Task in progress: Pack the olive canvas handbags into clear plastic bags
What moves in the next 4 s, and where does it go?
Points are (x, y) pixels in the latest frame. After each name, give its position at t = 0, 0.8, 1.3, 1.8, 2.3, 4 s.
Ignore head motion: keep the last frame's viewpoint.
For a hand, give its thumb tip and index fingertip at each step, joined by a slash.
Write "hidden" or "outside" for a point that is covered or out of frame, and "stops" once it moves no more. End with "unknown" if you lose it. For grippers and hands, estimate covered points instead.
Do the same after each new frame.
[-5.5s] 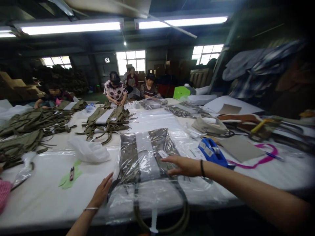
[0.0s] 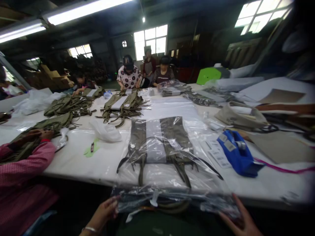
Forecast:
clear plastic bag: (161, 161) (162, 161) (161, 162) (165, 162) (165, 162) (166, 152)
left hand: (116, 200)/(120, 195) (160, 158)/(163, 149) (186, 160)/(189, 150) (206, 166)/(205, 160) (207, 189)/(215, 188) (209, 156)/(199, 148)
right hand: (223, 207)/(231, 194) (246, 227)/(238, 207) (232, 209)/(234, 194) (245, 212)/(237, 200) (229, 215)/(228, 195) (246, 218)/(239, 205)

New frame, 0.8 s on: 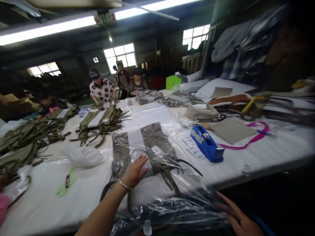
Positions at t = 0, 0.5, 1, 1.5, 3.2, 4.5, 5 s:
clear plastic bag: (148, 174) (147, 175) (150, 174) (150, 174) (149, 163) (134, 171) (140, 169)
left hand: (145, 172)/(146, 161) (169, 166)/(169, 154) (185, 166)/(184, 160) (190, 190)/(196, 186) (186, 154)/(178, 150) (99, 222)/(93, 216) (97, 225)/(92, 209)
right hand: (227, 215)/(218, 196) (213, 201)/(212, 185) (222, 200)/(215, 190) (212, 209)/(208, 189) (222, 208)/(215, 197) unknown

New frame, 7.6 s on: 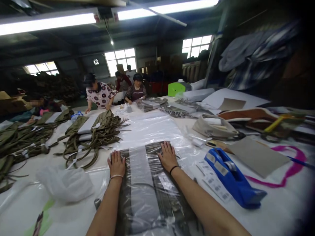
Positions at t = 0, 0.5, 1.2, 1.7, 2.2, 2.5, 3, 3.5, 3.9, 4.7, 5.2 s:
olive canvas handbag: (145, 187) (144, 182) (143, 188) (142, 186) (145, 192) (146, 196) (143, 187) (142, 193) (143, 191) stops
clear plastic bag: (147, 193) (145, 188) (147, 201) (145, 197) (148, 201) (148, 205) (144, 191) (144, 197) (145, 205) stops
white barcode label sheet: hidden hidden hidden hidden hidden hidden hidden hidden hidden (223, 194) (213, 186)
left hand: (123, 158)/(118, 152) (123, 160)/(119, 154) (124, 153)/(123, 156) (127, 154)/(126, 155) (131, 156)/(127, 162) (131, 156)/(127, 162) (130, 156)/(127, 160) (125, 152)/(126, 154) (125, 166)/(121, 159) (118, 179)/(117, 173) (176, 194)/(175, 186)
right hand: (159, 152)/(162, 144) (160, 153)/(162, 145) (164, 145)/(166, 149) (155, 148)/(158, 148) (155, 151)/(159, 154) (151, 150)/(156, 154) (152, 151)/(155, 154) (152, 147)/(152, 150) (158, 162)/(159, 152) (236, 199)/(229, 190) (211, 190)/(217, 179)

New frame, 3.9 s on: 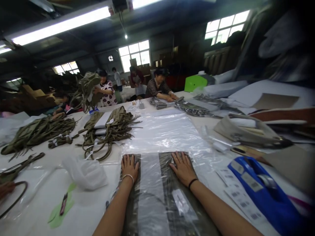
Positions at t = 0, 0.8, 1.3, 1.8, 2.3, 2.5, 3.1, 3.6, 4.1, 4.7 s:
white barcode label sheet: hidden (253, 213) (238, 201) (224, 211) (181, 214) (176, 220) (194, 220) outside outside (223, 231)
left hand: (136, 163)/(132, 155) (129, 176)/(128, 169) (190, 202)/(190, 193) (219, 206)/(212, 201) (182, 209)/(180, 203) (178, 211)/(177, 207) outside/(193, 230) outside/(194, 230) outside (181, 214)/(179, 216)
right hand: (170, 163)/(172, 153) (273, 223)/(263, 211) (236, 205)/(244, 193) (218, 215)/(223, 191) (197, 233)/(189, 201) outside/(181, 210) (206, 229)/(194, 208) outside outside (227, 227)/(223, 224)

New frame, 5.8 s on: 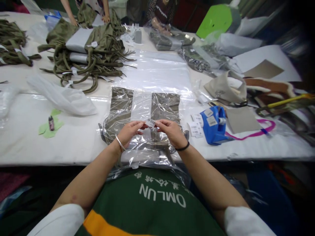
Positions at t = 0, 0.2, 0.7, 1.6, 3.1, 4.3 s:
small white barcode sticker: (150, 123) (142, 120) (130, 96) (125, 105) hidden (121, 101)
left hand: (144, 123)/(146, 123) (141, 124)/(142, 120) (128, 109)/(125, 99) (125, 109)/(123, 102) (129, 110)/(125, 103) (107, 120)/(103, 121)
right hand: (156, 122)/(153, 125) (147, 120)/(146, 122) (131, 94)/(133, 99) (125, 102)/(126, 103) (154, 114)/(156, 107) (170, 120)/(170, 113)

